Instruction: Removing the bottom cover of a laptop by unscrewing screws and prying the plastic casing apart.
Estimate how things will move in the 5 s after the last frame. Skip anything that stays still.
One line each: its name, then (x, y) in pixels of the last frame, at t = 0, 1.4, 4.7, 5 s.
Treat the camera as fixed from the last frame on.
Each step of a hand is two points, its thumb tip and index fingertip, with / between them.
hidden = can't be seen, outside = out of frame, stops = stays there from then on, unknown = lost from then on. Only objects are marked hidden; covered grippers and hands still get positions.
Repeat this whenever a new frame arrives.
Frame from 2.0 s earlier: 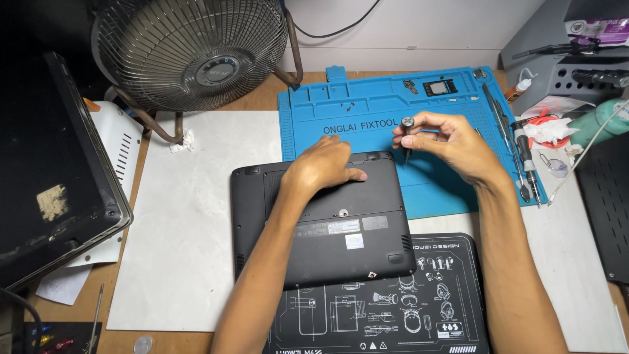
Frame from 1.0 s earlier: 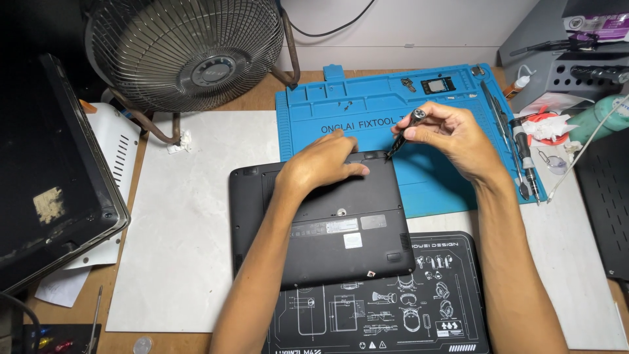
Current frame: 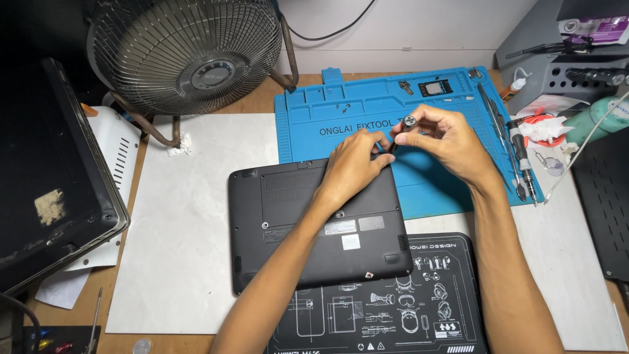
left hand: (389, 160)/(389, 154) (394, 159)/(393, 149) (391, 151)/(406, 137) (394, 152)/(399, 139)

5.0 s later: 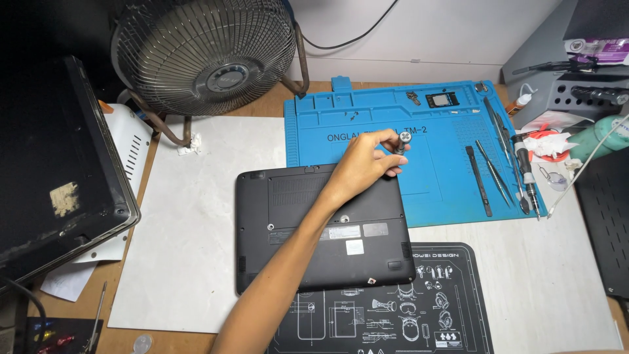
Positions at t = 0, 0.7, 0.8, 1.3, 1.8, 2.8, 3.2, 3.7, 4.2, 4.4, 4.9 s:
right hand: (597, 162)/(591, 178) (409, 136)/(416, 118) (394, 147)/(403, 118) (398, 149)/(398, 142) (396, 157)/(402, 145) (405, 149)/(403, 142) (402, 153)/(405, 137) (401, 150)/(398, 140) (402, 147)/(400, 140) (400, 153)/(401, 137) (401, 151)/(398, 142)

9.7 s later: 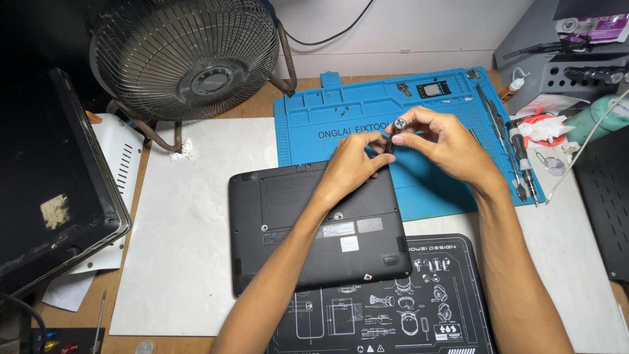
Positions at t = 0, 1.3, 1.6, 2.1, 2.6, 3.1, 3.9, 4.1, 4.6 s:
black laptop: (317, 223) (317, 223) (317, 223) (317, 223) (317, 223) (318, 224) (310, 220) (303, 217) (286, 196)
black precision screwdriver with silver cap: (392, 140) (411, 122) (412, 122) (428, 113) (418, 142) (410, 159) (405, 158) (403, 153) (389, 177)
left hand: (391, 161)/(390, 148) (392, 153)/(388, 160) (393, 153)/(388, 159) (385, 151)/(388, 151) (365, 150)/(365, 153) (347, 164)/(342, 167) (351, 154)/(347, 156) (343, 147)/(340, 147) (298, 117)/(299, 115)
right hand: (392, 139)/(389, 132) (418, 118)/(415, 112) (421, 114)/(419, 110) (434, 96)/(420, 100) (399, 149)/(408, 162) (385, 174)/(396, 175) (383, 174)/(390, 176) (380, 171)/(382, 170) (368, 206)/(364, 195)

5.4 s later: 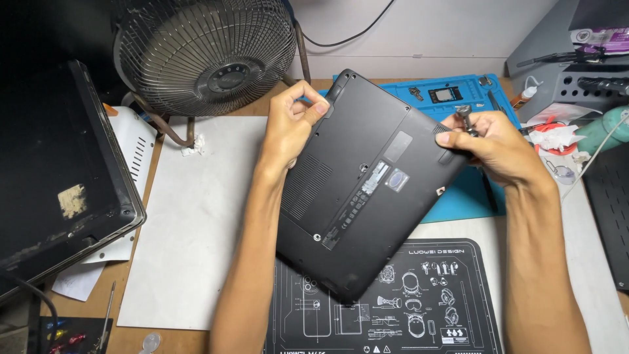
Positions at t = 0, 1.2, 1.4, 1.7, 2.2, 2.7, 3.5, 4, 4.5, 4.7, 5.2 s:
black laptop: (351, 185) (368, 205) (366, 205) (364, 205) (364, 223) (375, 249) (365, 261) stops
black precision screwdriver with silver cap: (469, 125) (484, 135) (473, 138) (462, 133) (443, 139) (420, 153) (394, 162) (397, 158) (408, 126) (409, 118) (409, 118)
left hand: (326, 104)/(321, 112) (307, 153)/(300, 156) (310, 149)/(301, 155) (313, 144)/(305, 149) (322, 158)/(313, 162) (337, 192)/(335, 189) (333, 183)/(330, 184) (326, 181)/(326, 182) (355, 161)/(355, 163) (372, 150)/(374, 150) (377, 143)/(377, 142)
right hand: (440, 137)/(443, 133) (452, 157)/(432, 127) (441, 153)/(453, 138) (427, 140)/(486, 139) (414, 145)/(463, 145) (396, 161)/(402, 160) (369, 184)/(374, 172) (378, 165)/(383, 173) (406, 120)/(406, 109) (415, 109)/(421, 99) (415, 108)/(421, 99)

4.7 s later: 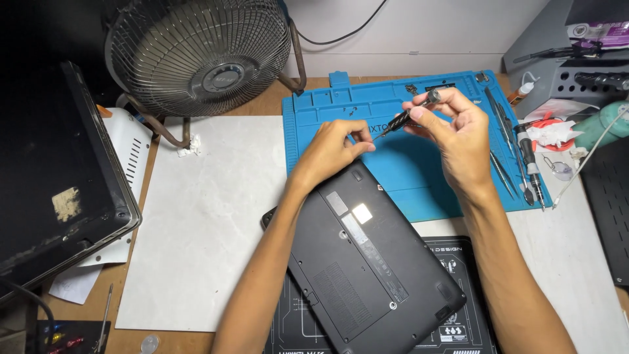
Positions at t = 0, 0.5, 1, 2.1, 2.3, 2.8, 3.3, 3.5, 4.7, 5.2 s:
black precision screwdriver with silver cap: (405, 117) (405, 117) (404, 117) (441, 100) (437, 101) (409, 115) (399, 119) (397, 121) (375, 140) (371, 140)
left hand: (369, 149)/(370, 149) (373, 142)/(373, 142) (370, 144)/(372, 144) (340, 117)/(340, 115) (344, 118)/(344, 122) (367, 144)/(369, 139) (368, 146)/(371, 142) (368, 147)/(372, 144) (360, 158)/(362, 160) (360, 159)/(361, 161)
right hand: (411, 108)/(417, 98) (411, 107)/(417, 98) (410, 108)/(416, 99) (449, 89)/(454, 82) (445, 90)/(451, 83) (417, 104)/(422, 95) (404, 111)/(407, 102) (402, 114)/(405, 104) (374, 134)/(377, 127) (370, 136)/(382, 117)

